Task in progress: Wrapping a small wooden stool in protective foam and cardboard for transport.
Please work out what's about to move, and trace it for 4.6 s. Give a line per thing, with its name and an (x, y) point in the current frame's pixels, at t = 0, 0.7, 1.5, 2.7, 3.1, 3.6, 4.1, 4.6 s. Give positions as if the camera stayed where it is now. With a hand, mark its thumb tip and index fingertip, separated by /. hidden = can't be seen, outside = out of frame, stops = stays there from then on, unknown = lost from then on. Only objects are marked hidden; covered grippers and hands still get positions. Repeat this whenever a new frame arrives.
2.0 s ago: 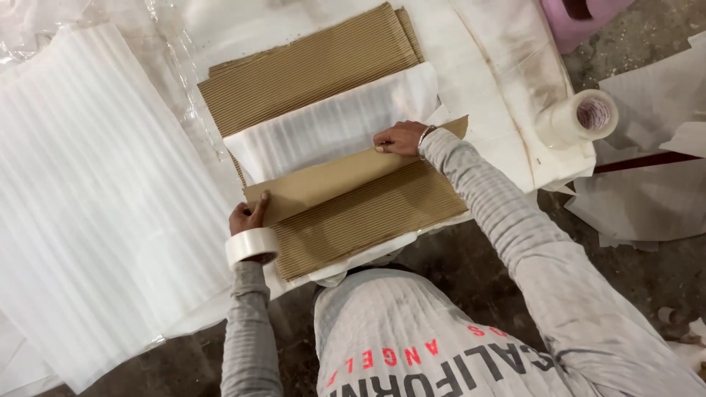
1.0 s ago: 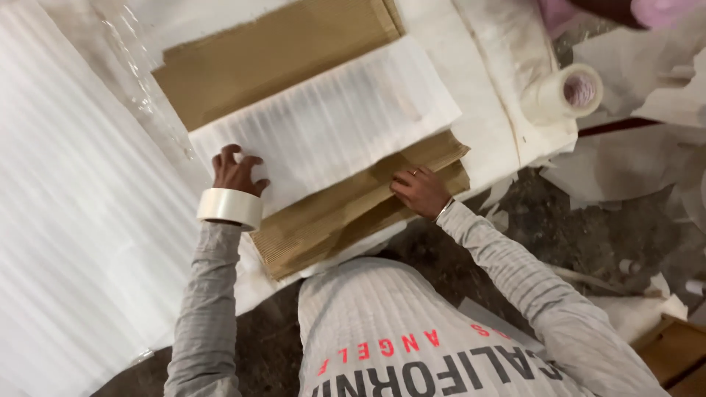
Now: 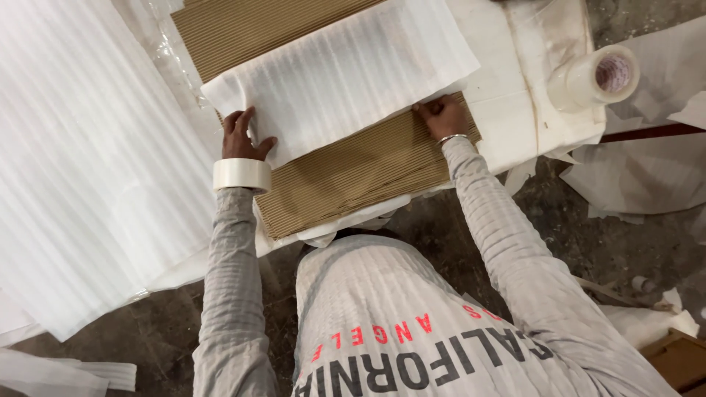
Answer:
brown corrugated cardboard wrapping sheet: (336, 116) (336, 108) (338, 98) (346, 87) (349, 101) (344, 83) (351, 90) (346, 93)
white foam-wrapped wooden piece: (340, 79) (331, 72) (326, 66) (343, 45) (371, 51) stops
roll of clear packing tape: (242, 175) (240, 177) (209, 168) (277, 114) (272, 37) (272, 40) (305, 134) (298, 156)
left hand: (275, 141)/(252, 108) (272, 139)/(251, 112) (275, 164)/(274, 133) (330, 120)/(300, 49) (302, 18)/outside (298, 32)/(309, 8) (325, 101)/(323, 81) (339, 132)/(319, 94)
right hand: (414, 107)/(434, 111) (411, 166)/(387, 154) (388, 94)/(398, 94) (354, 142)/(352, 110) (357, 145)/(356, 113) (355, 146)/(356, 113) (352, 141)/(350, 112) (341, 99)/(345, 72)

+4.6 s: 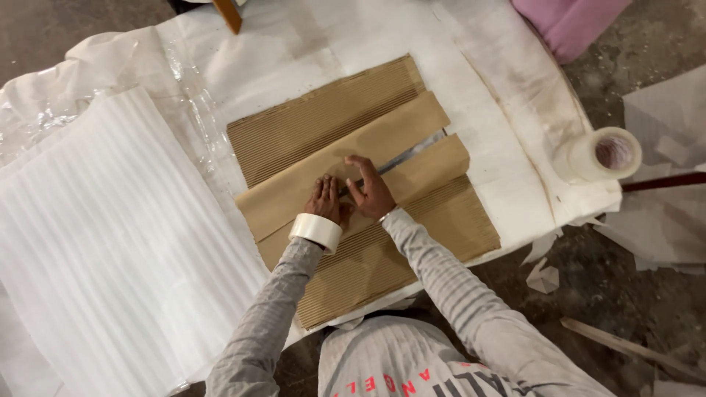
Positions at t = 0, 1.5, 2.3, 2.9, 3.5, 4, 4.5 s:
roll of clear packing tape: (316, 233) (355, 161) stops
left hand: (352, 206)/(331, 175) (330, 152)/(352, 155) (351, 148)/(350, 139) (364, 153)/(357, 132) (366, 156)/(356, 134) (366, 157)/(353, 135) (345, 142)/(345, 141)
right hand: (348, 182)/(349, 159) (349, 190)/(359, 156) (345, 186)/(360, 150) (344, 180)/(358, 148) (344, 181)/(360, 148) (346, 186)/(361, 156) (345, 187)/(357, 156)

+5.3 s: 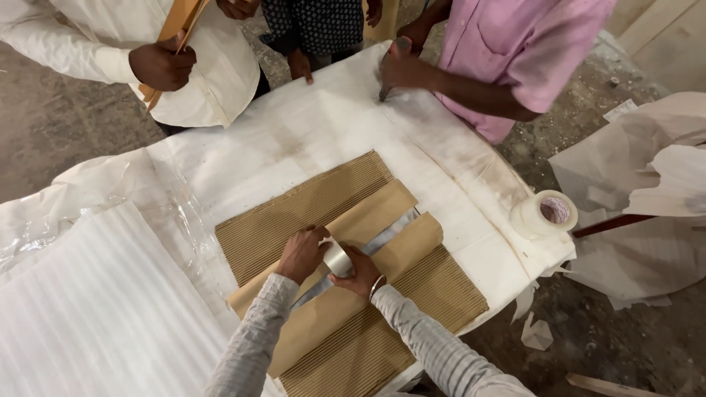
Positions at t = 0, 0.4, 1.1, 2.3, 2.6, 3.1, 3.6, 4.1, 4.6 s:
brown corrugated cardboard wrapping sheet: (338, 273) (335, 275) (339, 276) (345, 286) (345, 288) (343, 285) (337, 281) (336, 274) (328, 279)
roll of clear packing tape: (336, 258) (334, 260) (336, 267) (350, 285) (353, 286) (353, 285) (354, 288) (376, 313) (372, 318)
left hand: (330, 247)/(326, 240) (320, 241)/(320, 239) (330, 255)/(325, 252) (320, 247)/(319, 251) (324, 254)/(326, 253) (332, 288)/(324, 242) (347, 321)/(324, 250) (343, 311)/(341, 268) (326, 298)/(316, 296)
right hand: (329, 278)/(335, 247) (327, 280)/(333, 248) (329, 290)/(335, 261) (357, 287)/(356, 293) (357, 287)/(358, 293) (356, 286)/(353, 284) (350, 277)/(345, 262) (361, 296)/(363, 300) (354, 306)/(349, 311)

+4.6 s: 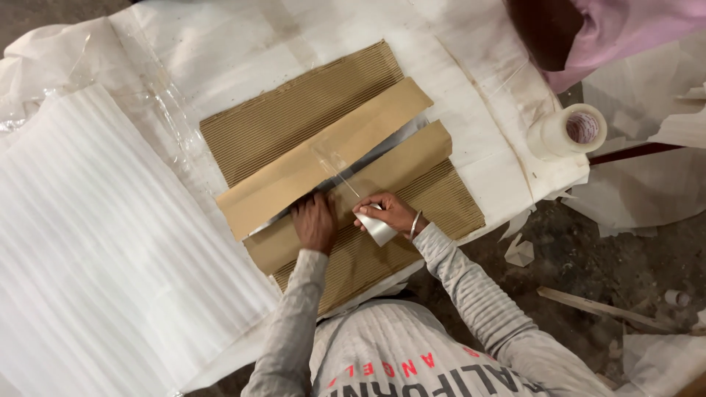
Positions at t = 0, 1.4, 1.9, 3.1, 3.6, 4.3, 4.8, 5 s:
brown corrugated cardboard wrapping sheet: (336, 176) (337, 180) (346, 174) (330, 138) (356, 123) (373, 197) (381, 198) (386, 196)
roll of clear packing tape: (377, 224) (379, 238) (382, 238) (352, 183) (366, 168) (352, 133) (356, 134) (363, 131)
left hand: (332, 196)/(321, 192) (359, 225)/(358, 196) (364, 211)/(351, 149) (355, 162)/(325, 117) (379, 155)/(347, 112) (385, 236)/(388, 210) (378, 240)/(351, 176) (382, 232)/(353, 174)
right hand: (361, 210)/(355, 213) (362, 213)/(356, 218) (364, 216)/(362, 219) (347, 169)/(357, 160) (362, 182)/(368, 164) (407, 266)/(405, 266) (353, 109)/(362, 97) (364, 104)/(360, 103)

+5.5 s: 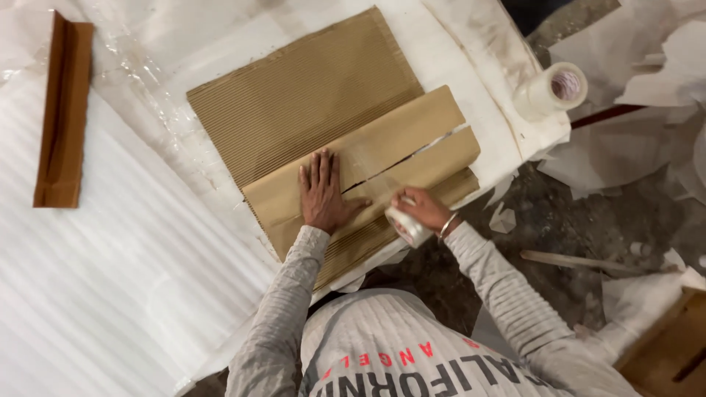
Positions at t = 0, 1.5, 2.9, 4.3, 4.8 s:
brown corrugated cardboard wrapping sheet: (364, 176) (385, 172) (381, 168) (331, 171) (320, 169)
roll of clear packing tape: (408, 225) (413, 231) (424, 230) (337, 246) (323, 241)
left hand: (371, 202)/(333, 153) (403, 214)/(410, 192) (432, 220)/(424, 209) (300, 182)/(254, 219) (295, 178)/(252, 217)
right hand: (393, 201)/(394, 204) (411, 210)/(408, 203) (425, 229)/(436, 196) (273, 195)/(245, 206) (262, 200)/(244, 206)

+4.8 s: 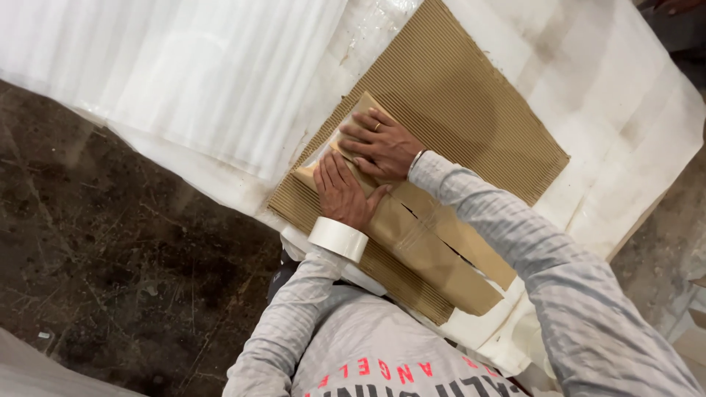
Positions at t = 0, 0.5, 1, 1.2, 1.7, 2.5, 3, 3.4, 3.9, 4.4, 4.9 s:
brown corrugated cardboard wrapping sheet: (408, 212) (411, 213) (408, 218) (414, 224) (423, 236) (428, 234) (426, 233) (426, 233) (428, 235) (434, 260) (438, 248)
roll of clear packing tape: (338, 239) (340, 226) (340, 223) (340, 222) (359, 224) (353, 221) (350, 221) (351, 235) (338, 235) (340, 206) (344, 172)
left hand: (390, 187)/(335, 153) (397, 188)/(352, 154) (397, 190)/(356, 159) (394, 189)/(354, 164) (383, 175)/(352, 163) (378, 176)/(346, 163) (381, 176)/(343, 168) (378, 180)/(350, 173) (385, 186)/(360, 169) (391, 202)/(390, 158) (393, 192)/(395, 156)
right hand: (358, 161)/(343, 140) (357, 149)/(363, 144) (367, 126)/(373, 103) (356, 143)/(365, 141) (362, 141)/(369, 139) (364, 143)/(370, 138) (363, 140)/(372, 139) (365, 144)/(371, 140) (371, 144)/(372, 140) (389, 156)/(391, 146) (514, 292)/(528, 304)

